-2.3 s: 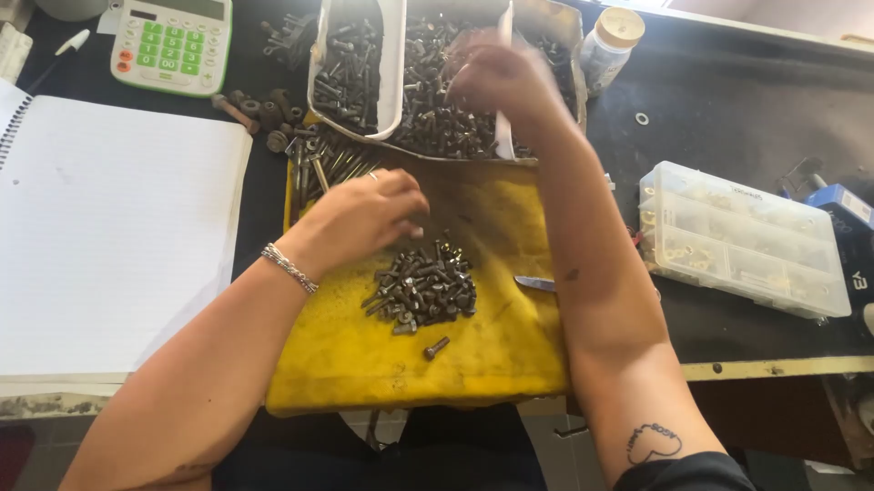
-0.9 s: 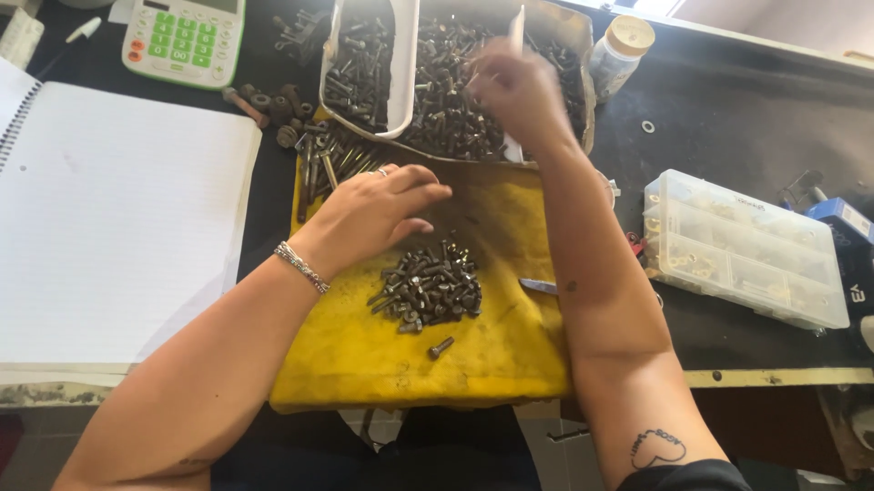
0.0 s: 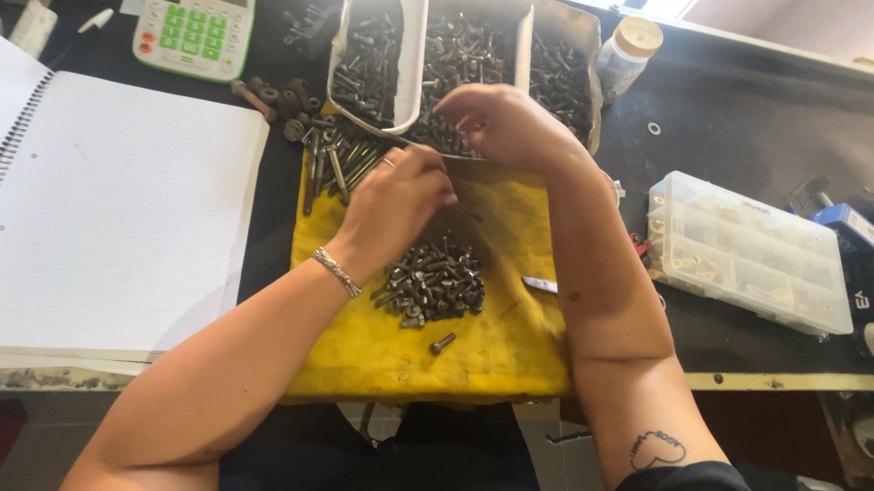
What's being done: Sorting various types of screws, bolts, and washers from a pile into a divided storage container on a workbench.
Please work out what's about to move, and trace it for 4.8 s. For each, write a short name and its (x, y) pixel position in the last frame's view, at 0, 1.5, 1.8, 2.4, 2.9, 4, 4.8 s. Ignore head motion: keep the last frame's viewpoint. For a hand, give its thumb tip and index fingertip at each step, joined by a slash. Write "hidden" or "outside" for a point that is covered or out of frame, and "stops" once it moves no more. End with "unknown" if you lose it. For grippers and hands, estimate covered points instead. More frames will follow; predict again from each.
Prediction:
dark steel bolt: (445, 185) (448, 160) (430, 152) hidden hidden hidden hidden
left hand: (450, 195)/(443, 192) (441, 180)/(443, 175) (433, 166)/(438, 127) (459, 244)/(460, 242) (459, 247)/(455, 235) (446, 255)/(441, 239) (448, 254)/(441, 241)
right hand: (486, 131)/(437, 115) (456, 118)/(429, 118) (453, 155)/(436, 139) (513, 57)/(495, 50) (483, 76)/(469, 69) (444, 168)/(426, 139) outside

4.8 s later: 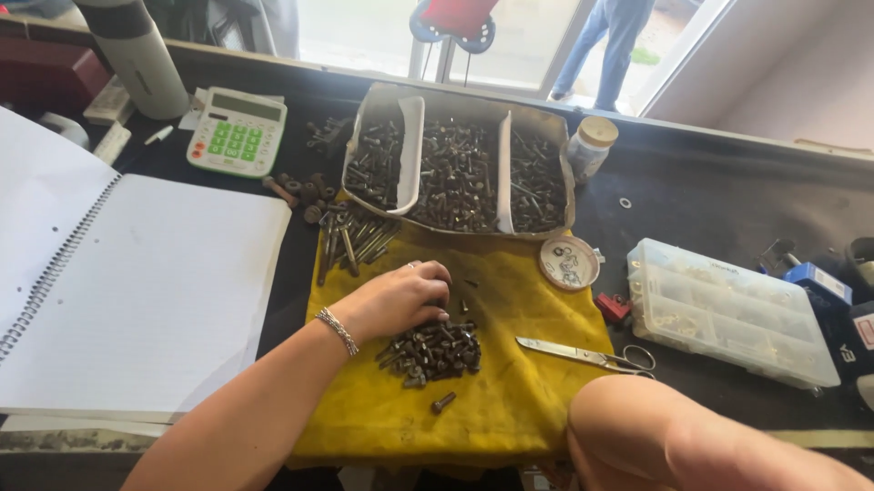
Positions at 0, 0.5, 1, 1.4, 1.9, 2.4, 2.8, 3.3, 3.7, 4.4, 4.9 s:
small shiny screw: (464, 306) (458, 303) (435, 243) (412, 233) hidden hidden hidden hidden hidden hidden hidden
short dark screw: hidden hidden hidden hidden (449, 303) (432, 259) (429, 239) hidden hidden hidden hidden
thin dark screw: hidden hidden hidden hidden hidden hidden hidden hidden (442, 329) (437, 289) (446, 256)
left hand: (445, 319)/(439, 308) (449, 301)/(445, 287) (428, 246)/(433, 248) (412, 233)/(428, 246) (429, 311)/(444, 290) (424, 262)/(426, 258) (417, 258)/(427, 240) (444, 330)/(436, 324) (443, 344)/(443, 331) (432, 293)/(440, 272) (449, 256)/(444, 242)
right hand: (870, 441)/outside (821, 466)/(827, 457) (451, 279)/(433, 243) (418, 239)/(404, 231) (504, 149)/(493, 121) (461, 236)/(428, 211) (429, 236)/(413, 212) (444, 181)/(439, 154) (428, 227)/(424, 212) (466, 307)/(461, 295) (469, 310)/(467, 300)

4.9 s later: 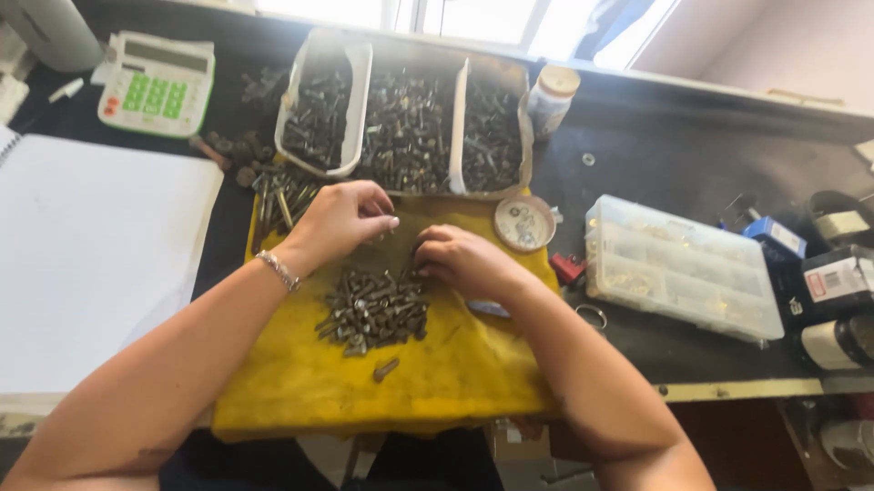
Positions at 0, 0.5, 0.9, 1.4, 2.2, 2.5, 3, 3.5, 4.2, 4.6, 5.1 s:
thin dark screw: (393, 218) (412, 128) hidden hidden hidden hidden hidden hidden hidden hidden hidden
small dark screw: (415, 262) (427, 233) (441, 209) (436, 106) hidden hidden hidden hidden hidden hidden hidden
small steel screw: hidden hidden hidden hidden hidden (384, 239) (403, 241) (414, 124) hidden hidden hidden
small steel screw: hidden hidden hidden hidden hidden hidden hidden hidden (351, 273) (359, 258) (388, 239)
left hand: (395, 218)/(391, 204) (426, 139)/(421, 130) (434, 211)/(435, 214) (427, 121)/(418, 120) (348, 261)/(354, 257) (380, 250)/(379, 235) (396, 241)/(396, 238) (411, 137)/(410, 112) (341, 279)/(352, 270) (355, 262)/(354, 259) (384, 233)/(385, 233)
right hand: (417, 275)/(416, 265) (436, 238)/(430, 227) (451, 216)/(444, 208) (444, 226)/(441, 219) (421, 258)/(415, 241) (420, 247)/(419, 235) (423, 239)/(415, 218) (430, 236)/(422, 225) (418, 254)/(409, 245) stops

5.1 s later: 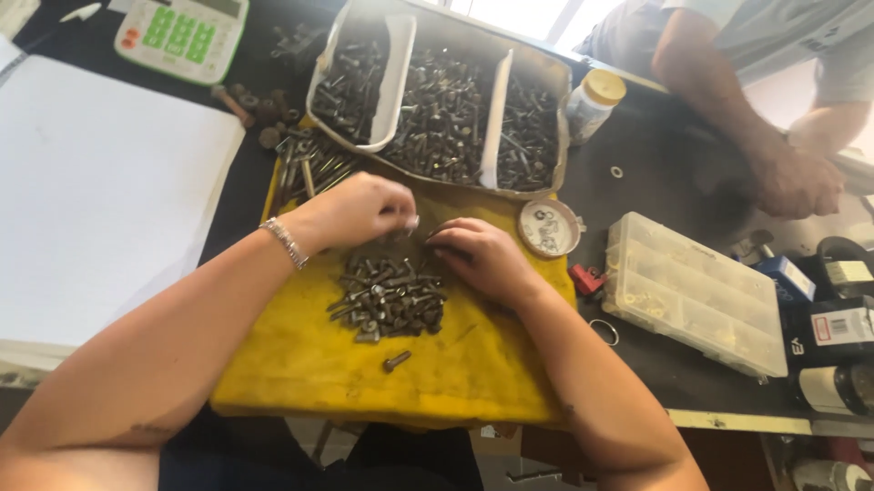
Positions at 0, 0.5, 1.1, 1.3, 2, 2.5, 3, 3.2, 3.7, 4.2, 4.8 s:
small steel screw: hidden hidden hidden (368, 256) (414, 197) hidden hidden hidden hidden hidden hidden
small dark screw: hidden hidden hidden hidden hidden (435, 252) (439, 243) (447, 179) hidden hidden hidden
left hand: (408, 220)/(409, 220) (457, 66)/(468, 18) (345, 250)/(365, 241) (350, 263)/(366, 251) (411, 206)/(411, 198) (468, 124)/(463, 87) (439, 244)/(450, 234) (451, 179)/(447, 173) (436, 173)/(439, 167) (360, 265)/(368, 249) (371, 242)/(371, 237)
right hand: (435, 251)/(429, 242) (439, 251)/(430, 245) (436, 253)/(427, 245) (436, 253)/(427, 245) (433, 262)/(429, 251) (440, 255)/(433, 247) (440, 248)/(442, 232) (470, 219)/(463, 203) (466, 226)/(454, 220) (446, 241)/(432, 239) (433, 249)/(421, 242)

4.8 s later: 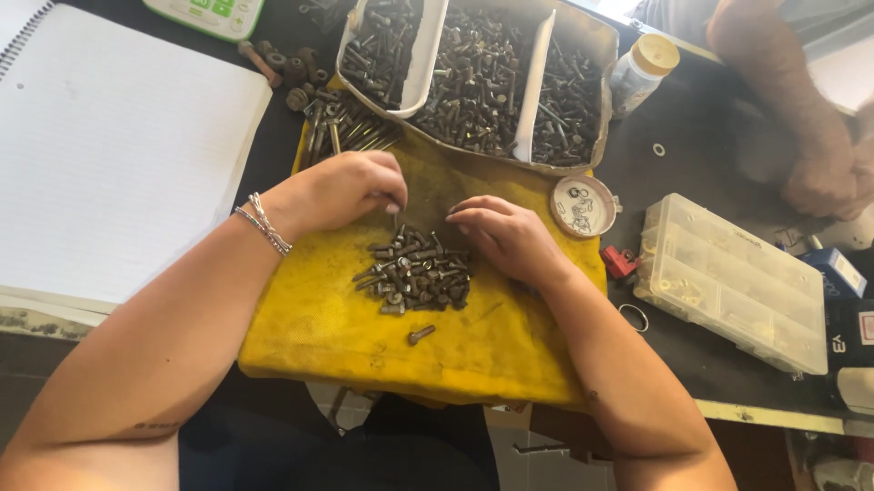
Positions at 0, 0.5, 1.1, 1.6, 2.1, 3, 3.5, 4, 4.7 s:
slim steel screw: (396, 218) (462, 215) hidden hidden hidden hidden hidden hidden hidden
short steel bolt: hidden hidden hidden hidden hidden (382, 257) (401, 209) (407, 165) hidden
left hand: (398, 214)/(398, 208) (427, 231)/(433, 206) (369, 246)/(390, 243) (367, 255)/(380, 235) (368, 236)/(380, 219) (372, 260)/(372, 261) (399, 212)/(404, 202) (396, 179)/(403, 147) (389, 235)/(408, 229)
right hand: (462, 223)/(450, 215) (462, 222)/(457, 191) (537, 63)/(532, 38) (425, 226)/(403, 190) (381, 246)/(388, 225) (519, 68)/(526, 29) (544, 75)/(530, 62) (417, 172)/(412, 155) (507, 74)/(493, 67)

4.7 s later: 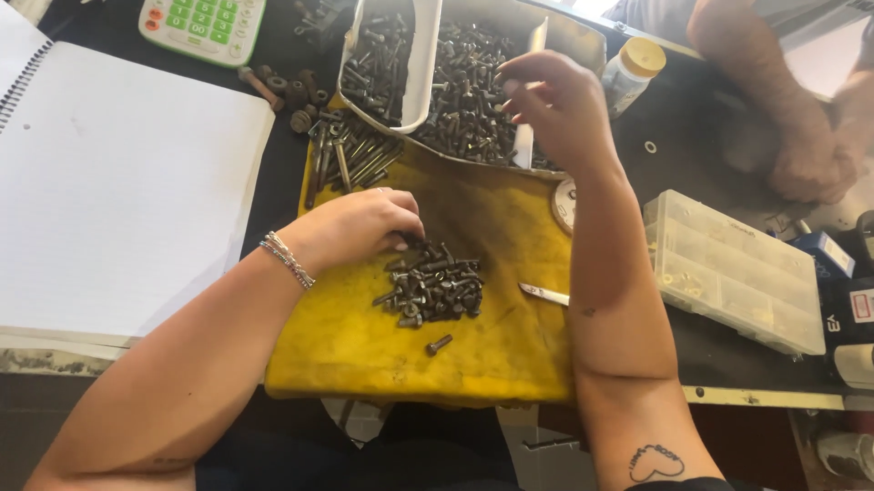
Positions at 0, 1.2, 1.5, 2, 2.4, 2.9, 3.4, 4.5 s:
dark hex bolt: (412, 241) (399, 221) (407, 223) (522, 71) hidden hidden hidden hidden
short dark bolt: hidden hidden hidden (405, 225) (411, 183) hidden hidden hidden
short steel bolt: hidden hidden hidden hidden hidden hidden (417, 258) (443, 233)
left hand: (404, 247)/(422, 239) (389, 233)/(393, 214) (396, 242)/(398, 219) (394, 223)/(403, 229) (413, 198)/(408, 172) (412, 238)/(417, 221) (412, 271)/(422, 247) (429, 246)/(441, 216)
right hand: (514, 87)/(499, 81) (411, 255)/(405, 225) (425, 239)/(415, 224) (533, 79)/(523, 63) (419, 208)/(407, 172) (522, 77)/(529, 32) (466, 134)/(457, 127) (452, 258)/(451, 221)

